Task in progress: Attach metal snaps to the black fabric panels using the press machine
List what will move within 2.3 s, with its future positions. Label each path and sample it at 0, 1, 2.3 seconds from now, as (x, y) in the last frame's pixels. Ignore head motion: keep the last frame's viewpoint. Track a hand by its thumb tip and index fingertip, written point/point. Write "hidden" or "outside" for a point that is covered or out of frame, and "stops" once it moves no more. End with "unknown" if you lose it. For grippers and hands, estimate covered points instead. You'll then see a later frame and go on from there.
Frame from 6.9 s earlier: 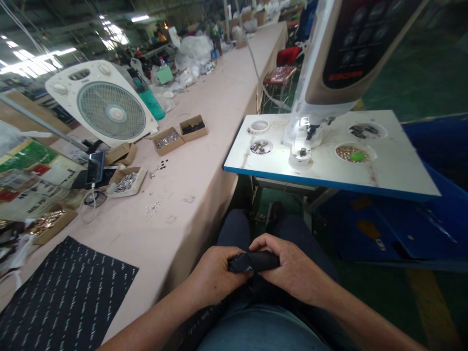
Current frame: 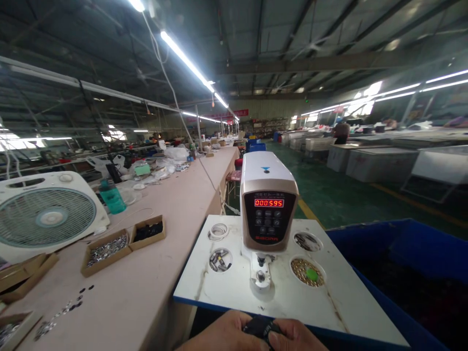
left hand: outside/(265, 347) (259, 271)/(259, 270) (255, 270)/(251, 266)

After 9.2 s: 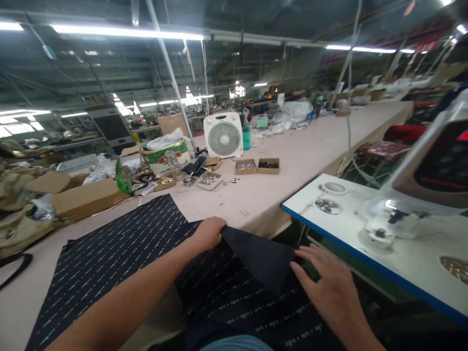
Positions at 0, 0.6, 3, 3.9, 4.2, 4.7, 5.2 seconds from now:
black printed fabric panel: (245, 278) (234, 268) hidden (255, 239) (278, 278) (281, 295) (279, 296)
small metal snap piece: hidden hidden (246, 182) (266, 202) (294, 259) (290, 288) (286, 291)
left hand: (218, 232)/(224, 230) (232, 247)/(234, 246) unknown
right hand: (294, 260)/(293, 251) (261, 249)/(253, 250) (246, 181)/(246, 183) (266, 201)/(268, 204) (294, 261)/(297, 261) (294, 294)/(292, 283) (291, 297)/(287, 279)

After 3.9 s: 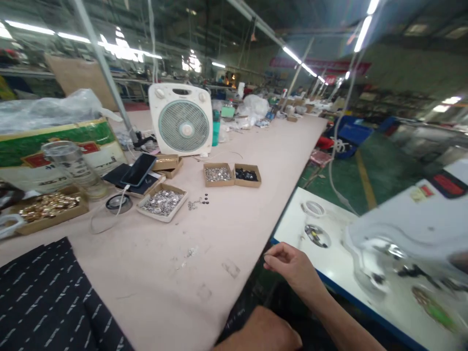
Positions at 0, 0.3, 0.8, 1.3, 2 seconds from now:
black printed fabric panel: (245, 310) outside outside outside outside
small metal snap piece: (265, 255) outside outside outside outside
right hand: (266, 257)/(267, 258) outside outside outside outside

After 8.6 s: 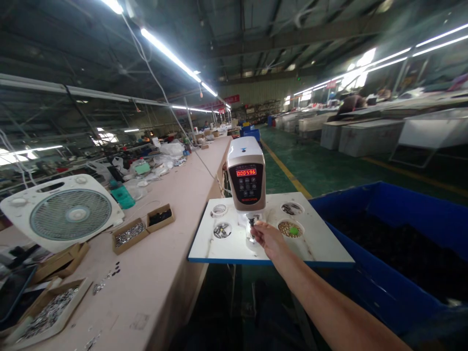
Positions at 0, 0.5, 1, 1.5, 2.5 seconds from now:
black printed fabric panel: hidden hidden (264, 329) (256, 300) (258, 265)
right hand: (253, 225)/(257, 224) (256, 259)/(253, 248) (263, 294)/(271, 300) (260, 259)/(255, 253) (254, 226)/(254, 232)

